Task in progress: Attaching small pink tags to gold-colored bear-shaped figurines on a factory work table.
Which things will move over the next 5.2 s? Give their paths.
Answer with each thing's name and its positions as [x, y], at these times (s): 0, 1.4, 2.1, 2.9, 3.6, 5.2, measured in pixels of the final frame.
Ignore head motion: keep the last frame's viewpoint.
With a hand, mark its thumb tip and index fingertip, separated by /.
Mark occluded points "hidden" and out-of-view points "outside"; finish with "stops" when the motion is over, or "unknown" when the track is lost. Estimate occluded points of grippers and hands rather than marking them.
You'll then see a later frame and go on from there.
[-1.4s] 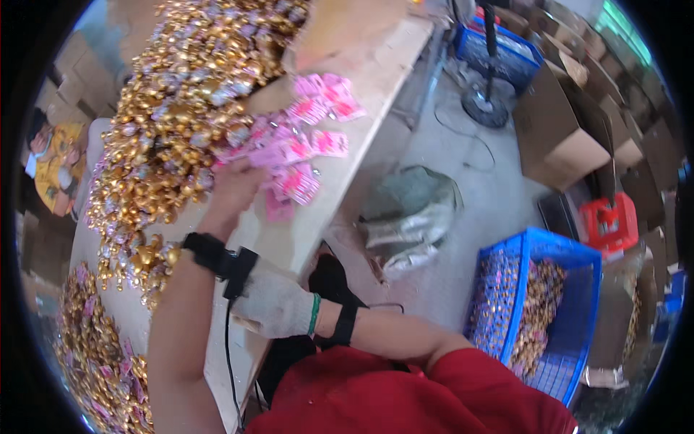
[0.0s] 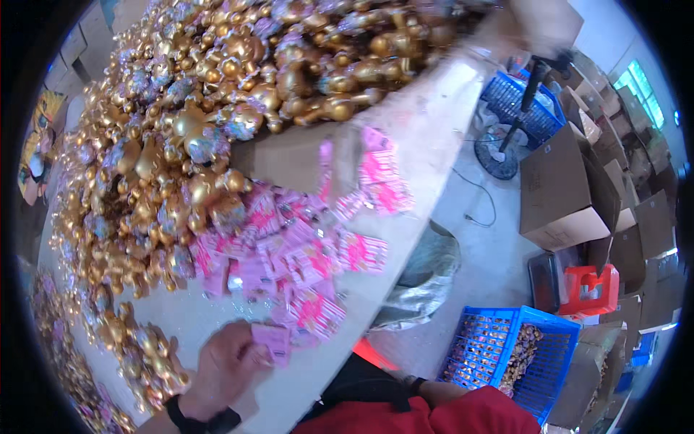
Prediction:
pink card tag: [271, 344] outside outside hidden hidden hidden
gold bear figurine: hidden [163, 416] [163, 416] [163, 416] [163, 416] outside
left hand: [268, 350]/[260, 346] outside outside/[297, 427] outside outside/[180, 429] outside
right hand: [383, 379]/[380, 374] outside outside outside/[263, 425] outside/[264, 426] outside

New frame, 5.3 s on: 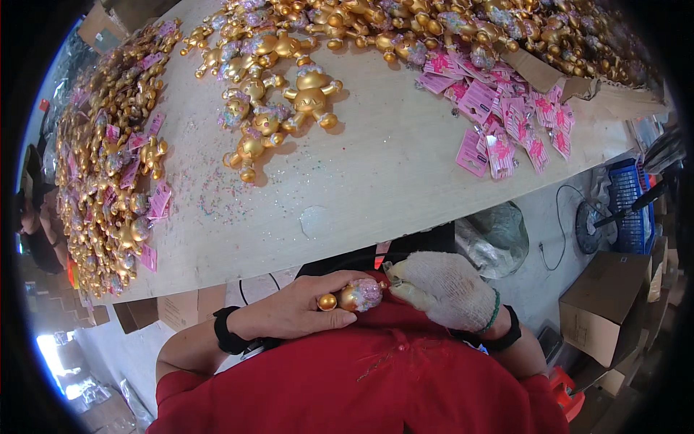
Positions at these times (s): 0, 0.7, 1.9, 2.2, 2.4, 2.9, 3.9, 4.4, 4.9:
pink card tag: hidden hidden hidden [261, 248] [158, 203] hidden hidden hidden hidden
gold bear figurine: [351, 296] [360, 304] [377, 291] [231, 241] hidden hidden hidden hidden hidden
pink card tag: hidden hidden hidden hidden hidden hidden [514, 114] [497, 126] [464, 193]
left hand: [354, 319]/[371, 278] [364, 328]/[379, 291] [364, 321]/[377, 282] [245, 256]/[230, 204] [149, 231]/[135, 202] [147, 228]/[138, 190] [501, 129]/[520, 104] [497, 106]/[505, 130] [441, 218]/[442, 228]
right hand: [394, 290]/[398, 282] [400, 300]/[407, 293] [394, 307]/[396, 285] [375, 273]/[365, 211] [383, 243]/[376, 212] [402, 218]/[398, 207] [479, 258]/[471, 255] [513, 234]/[509, 215] [484, 176]/[477, 173]

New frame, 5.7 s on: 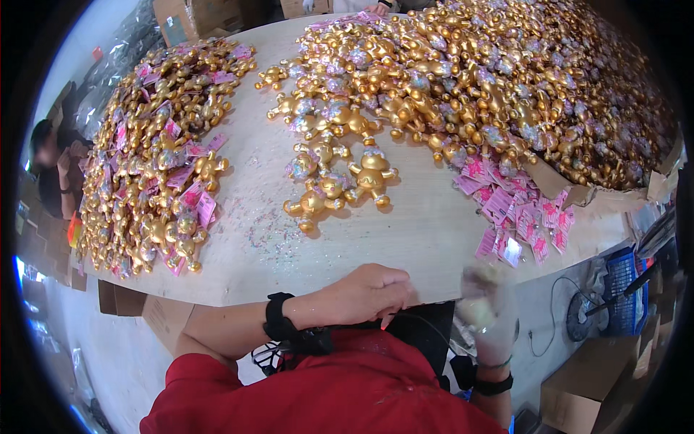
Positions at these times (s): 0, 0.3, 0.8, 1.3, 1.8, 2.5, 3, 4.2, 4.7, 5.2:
gold bear figurine: [313, 203] [313, 203] [313, 203] [310, 194] [342, 260] [359, 351] [361, 357] [367, 363] stops
left hand: [413, 287]/[403, 309] [423, 324]/[421, 328] [393, 327]/[374, 325] [329, 211]/[324, 171] [341, 287]/[353, 214] [344, 358]/[380, 318] [340, 358]/[381, 326] [349, 361]/[384, 338] [354, 361]/[384, 340] [355, 366]/[383, 342]
right hand: [459, 299]/[471, 277] [387, 346]/[405, 283] [387, 333]/[398, 321] [393, 315]/[390, 319] [407, 303]/[406, 295] [398, 348]/[401, 342] [395, 360]/[399, 353] [392, 372]/[402, 366] [395, 376]/[406, 368] [390, 380]/[396, 376]

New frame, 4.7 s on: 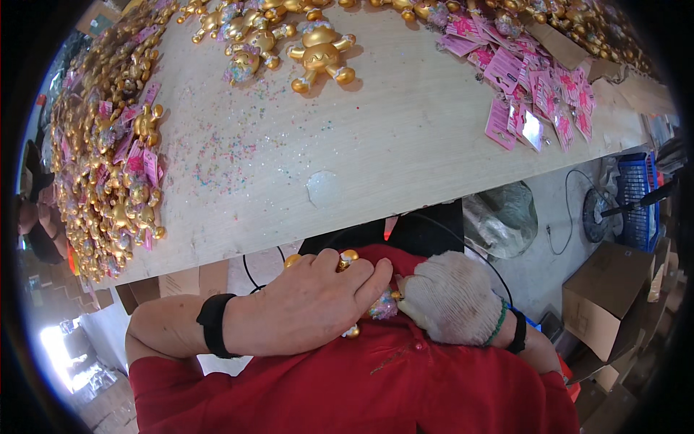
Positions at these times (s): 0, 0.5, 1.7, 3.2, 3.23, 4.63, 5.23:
pink card tag: hidden hidden hidden [189, 103] [173, 102] hidden hidden
gold bear figurine: [367, 301] [369, 303] [369, 295] [179, 172] [162, 165] hidden hidden
pink card tag: hidden hidden hidden hidden hidden [501, 119] [454, 106]
left hand: [348, 301]/[382, 266] [351, 307]/[382, 269] [346, 298]/[383, 255] [208, 184]/[166, 136] [186, 176]/[145, 134] [495, 135]/[485, 97] [452, 107]/[450, 95]
right hand: [405, 310]/[417, 298] [400, 314]/[407, 308] [411, 296]/[404, 286] [424, 206]/[420, 201] [421, 210]/[417, 201] [471, 240]/[471, 227] [476, 223]/[468, 209]

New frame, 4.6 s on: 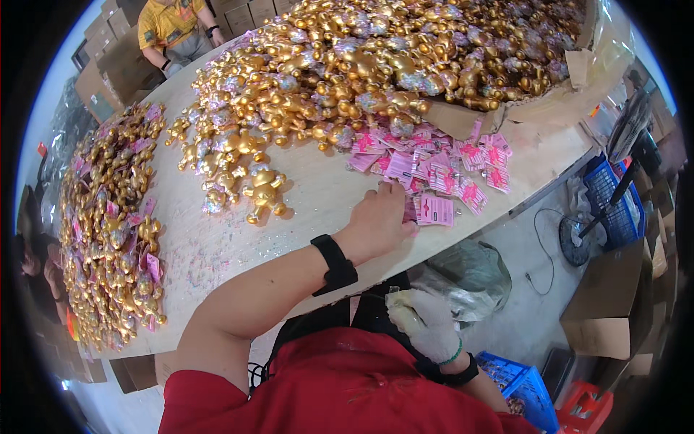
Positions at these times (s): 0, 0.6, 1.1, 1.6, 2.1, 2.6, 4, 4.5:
pink card tag: [410, 209] [368, 212] [381, 236] [398, 235] [416, 244] [428, 217] [409, 259] hidden
left hand: [407, 225]/[394, 196] [364, 214]/[365, 203] [362, 235]/[366, 213] [376, 234]/[381, 197] [388, 224]/[397, 203] [385, 210]/[385, 215] [359, 244]/[358, 246] [383, 304]/[386, 297]
right hand: [392, 313]/[391, 303] [392, 299]/[386, 290] [392, 235]/[389, 225] [408, 234]/[403, 227] [427, 244]/[425, 236] [438, 216]/[438, 207] [420, 257]/[417, 236] [354, 328]/[367, 256]

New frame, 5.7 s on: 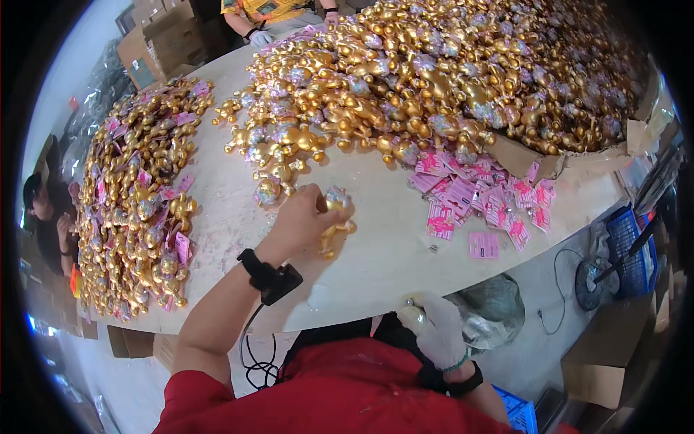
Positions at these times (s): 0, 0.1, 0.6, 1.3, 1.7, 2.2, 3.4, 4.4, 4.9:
gold bear figurine: [333, 220] [333, 228] [346, 337] [358, 353] [363, 360] [366, 363] [204, 223] stops
pink card tag: hidden hidden hidden hidden hidden hidden hidden [373, 241] [309, 241]
pink striped card tag: [441, 220] [441, 220] [441, 220] [441, 220] [441, 220] [441, 220] [441, 220] [441, 220] [402, 230]
left hand: [339, 210]/[317, 204] [339, 226]/[323, 210] [355, 362]/[357, 324] [361, 381]/[365, 344] [364, 388]/[365, 352] [366, 390]/[365, 357] [357, 230]/[362, 207] [370, 213]/[372, 215] [302, 223]/[311, 224]
right hand: [403, 313]/[406, 305] [405, 310]/[404, 303] [396, 340]/[396, 331] [388, 362]/[393, 360] [385, 372]/[390, 368] [380, 374]/[387, 371] [390, 313]/[390, 304] [419, 295]/[415, 286] [410, 274]/[415, 247]

